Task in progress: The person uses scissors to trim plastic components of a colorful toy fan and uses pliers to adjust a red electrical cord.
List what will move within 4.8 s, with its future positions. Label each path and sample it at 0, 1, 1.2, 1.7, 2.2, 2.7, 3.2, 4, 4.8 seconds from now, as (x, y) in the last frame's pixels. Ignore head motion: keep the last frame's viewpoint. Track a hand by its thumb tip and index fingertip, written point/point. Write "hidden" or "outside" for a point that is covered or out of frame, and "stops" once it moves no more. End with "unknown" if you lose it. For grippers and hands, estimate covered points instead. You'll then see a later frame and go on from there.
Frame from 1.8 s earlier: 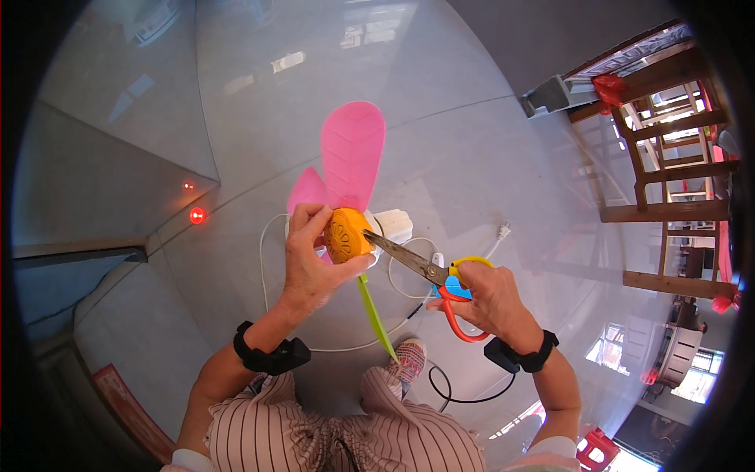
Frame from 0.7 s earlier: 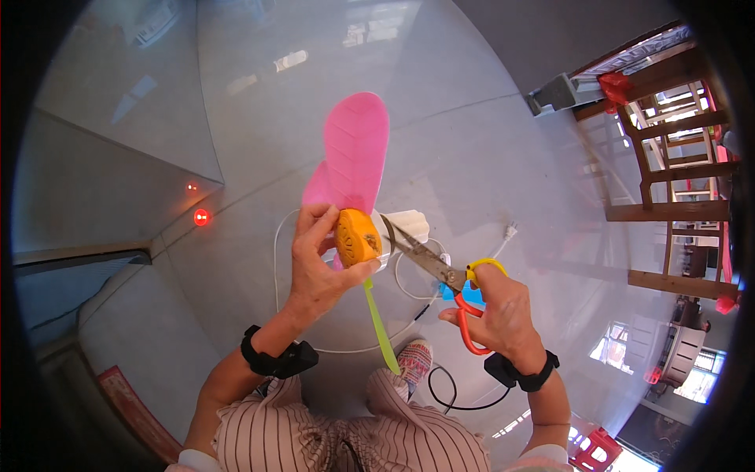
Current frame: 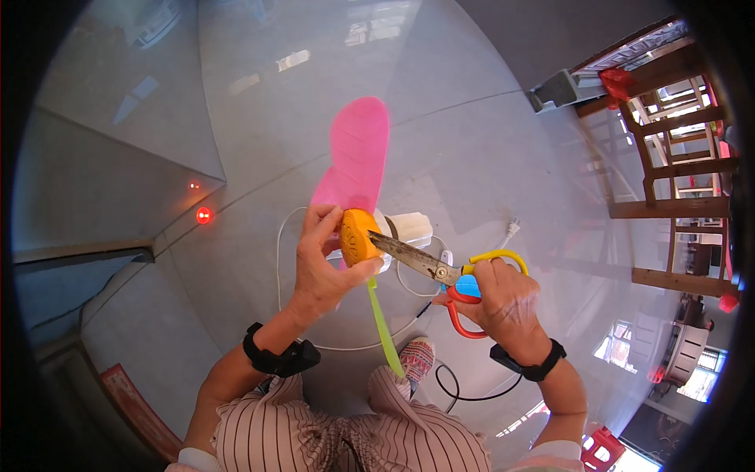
scissors with red and yellow handles: (449, 275) (445, 267) (448, 264) (446, 269) (434, 270) (439, 263) (482, 303) (297, 331) (227, 249)
small fan with pink and green blades: (360, 237) (354, 252) (354, 254) (354, 260) (344, 259) (341, 248) (356, 224) (374, 224) (374, 224)
left hand: (374, 261)/(354, 210) (362, 272)/(352, 221) (363, 276)/(352, 221) (359, 287)/(353, 222) (346, 285)/(348, 222) (347, 273)/(338, 216) (373, 247)/(348, 198) (332, 271)/(308, 241) (224, 251)/(234, 256)
right hand: (441, 300)/(481, 276) (448, 307)/(476, 272) (449, 296)/(479, 259) (451, 292)/(482, 254) (442, 314)/(468, 273) (439, 306)/(474, 264) (460, 336)/(484, 320) (291, 355)/(322, 350) (232, 231)/(232, 272)

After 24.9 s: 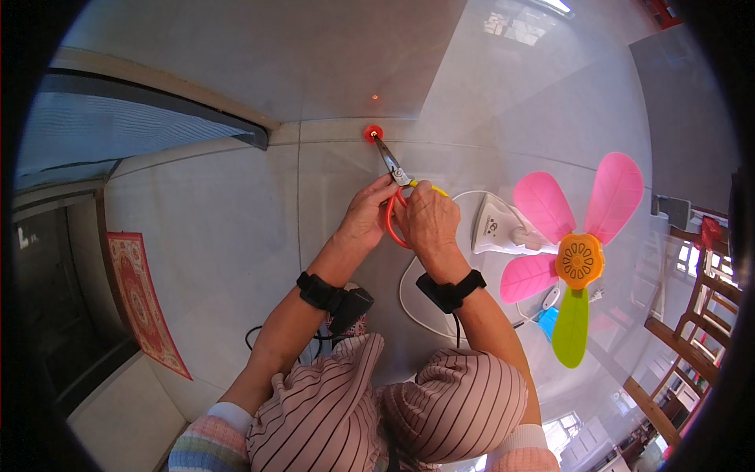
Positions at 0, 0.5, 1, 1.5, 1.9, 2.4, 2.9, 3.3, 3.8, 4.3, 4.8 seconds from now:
scissors with red and yellow handles: (401, 179) (401, 178) (444, 226) (609, 340) (588, 331) (588, 335) (579, 350) (574, 350) (568, 345) (568, 340) (571, 333)
small fan with pink and green blades: (578, 261) (578, 261) (578, 261) (578, 261) (576, 257) (568, 257) (570, 279) (568, 276) (568, 291) (562, 297) (563, 300)
left hand: (394, 183)/(402, 175) (396, 183)/(403, 174) (393, 186)/(416, 187) (552, 276)/(582, 213) (550, 282)/(591, 232) (544, 265)/(583, 235) (546, 279)/(588, 261) (544, 284)/(583, 262) (546, 297)/(585, 276) (539, 308)/(578, 281) (539, 310)/(579, 285)
right hand: (399, 199)/(419, 201) (400, 198)/(420, 199) (433, 255)/(461, 259) (612, 353)/(589, 367) (600, 333)/(574, 360) (600, 336)/(574, 365) (596, 356)/(567, 381) (589, 358)/(563, 381) (554, 370)/(567, 361) (551, 359)/(579, 352) (559, 349)/(583, 341)

